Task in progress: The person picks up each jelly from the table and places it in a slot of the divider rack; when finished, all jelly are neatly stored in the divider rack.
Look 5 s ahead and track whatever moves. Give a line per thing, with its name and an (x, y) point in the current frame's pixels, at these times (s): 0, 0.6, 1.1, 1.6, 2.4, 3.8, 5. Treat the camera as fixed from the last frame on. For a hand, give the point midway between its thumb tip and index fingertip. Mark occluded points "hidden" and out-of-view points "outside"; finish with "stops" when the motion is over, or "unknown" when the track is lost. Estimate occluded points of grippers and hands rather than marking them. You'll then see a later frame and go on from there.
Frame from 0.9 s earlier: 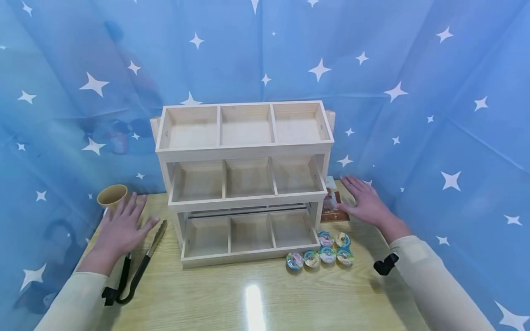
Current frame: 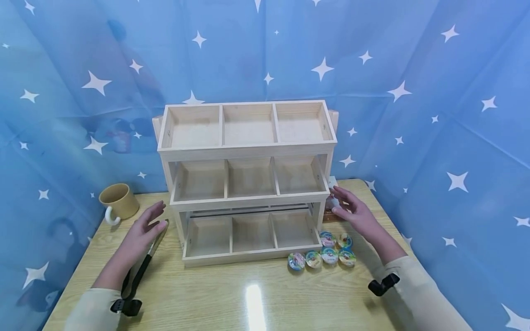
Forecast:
yellow jelly cup: (344, 241) (344, 241) (344, 241) (345, 240) (346, 237) (341, 229) (277, 228)
left hand: (171, 211) (182, 216) (187, 218) stops
right hand: (340, 196) (342, 208) (347, 222) (346, 234) (347, 233) (345, 228) (281, 232)

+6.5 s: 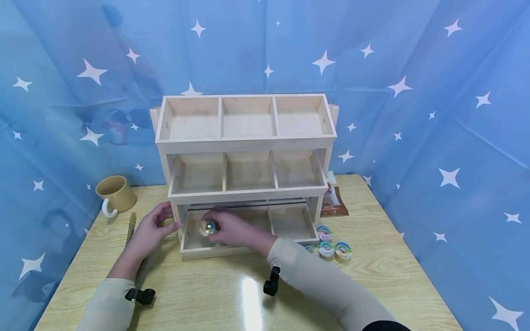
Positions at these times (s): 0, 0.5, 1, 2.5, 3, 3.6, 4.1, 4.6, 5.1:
yellow jelly cup: (208, 227) (200, 230) (195, 232) stops
right hand: (210, 231) (203, 235) (199, 237) (238, 232) (283, 236) (337, 241) (347, 249) (346, 251) (353, 249)

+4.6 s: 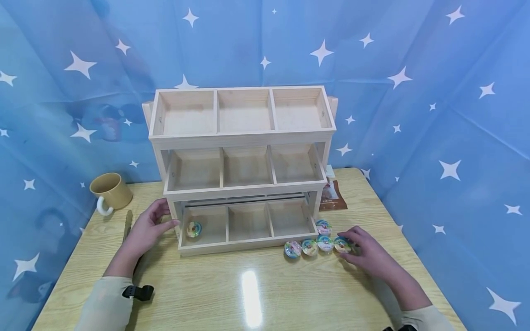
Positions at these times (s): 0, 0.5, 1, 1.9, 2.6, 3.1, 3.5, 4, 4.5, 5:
yellow jelly cup: (342, 245) (348, 241) (338, 228) (258, 225) (217, 221) (212, 226) stops
right hand: (345, 245) (352, 243) (341, 230) (260, 228) (218, 225) (215, 229) (214, 230) (213, 231) (215, 228) (235, 224)

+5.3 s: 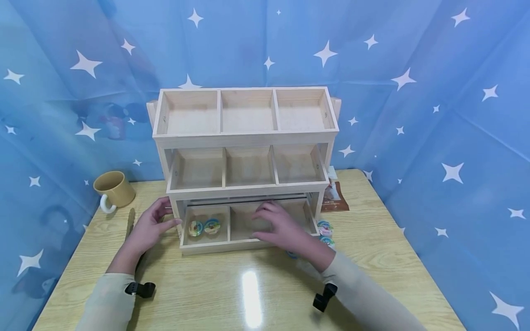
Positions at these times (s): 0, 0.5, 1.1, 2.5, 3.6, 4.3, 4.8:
pale pink jelly cup: (326, 242) (326, 242) (326, 242) (326, 245) (328, 242) (288, 228) (256, 223)
right hand: (257, 228) (288, 231) (325, 240) (329, 247) (330, 244) (290, 231) (258, 226)

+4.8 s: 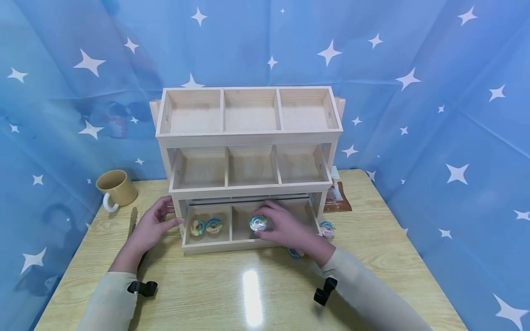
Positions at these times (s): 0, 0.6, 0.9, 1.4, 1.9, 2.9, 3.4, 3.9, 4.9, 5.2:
pale pink jelly cup: (258, 223) (243, 224) stops
pink jelly cup: (327, 229) (327, 229) (327, 229) (327, 229) (327, 229) (327, 229) (327, 229) (327, 228) (330, 225) (317, 224)
right hand: (260, 226) (245, 227) (243, 228) (243, 228) (246, 226) (314, 222) (331, 226) (332, 229) (333, 227) (320, 226)

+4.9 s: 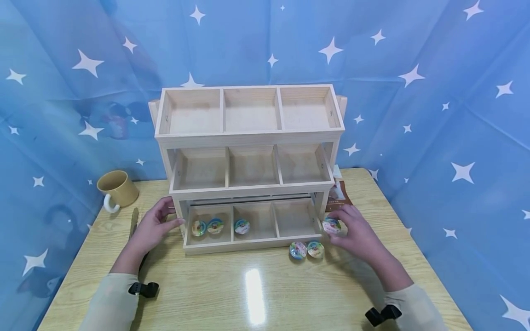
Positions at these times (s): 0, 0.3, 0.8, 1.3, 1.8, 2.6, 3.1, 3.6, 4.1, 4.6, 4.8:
pink jelly cup: (332, 225) (318, 225) (288, 222) (268, 222) (262, 223) stops
right hand: (336, 228) (322, 227) (292, 225) (272, 224) (265, 226) (263, 226) (263, 227) (266, 224) (291, 228) (313, 237) (319, 242)

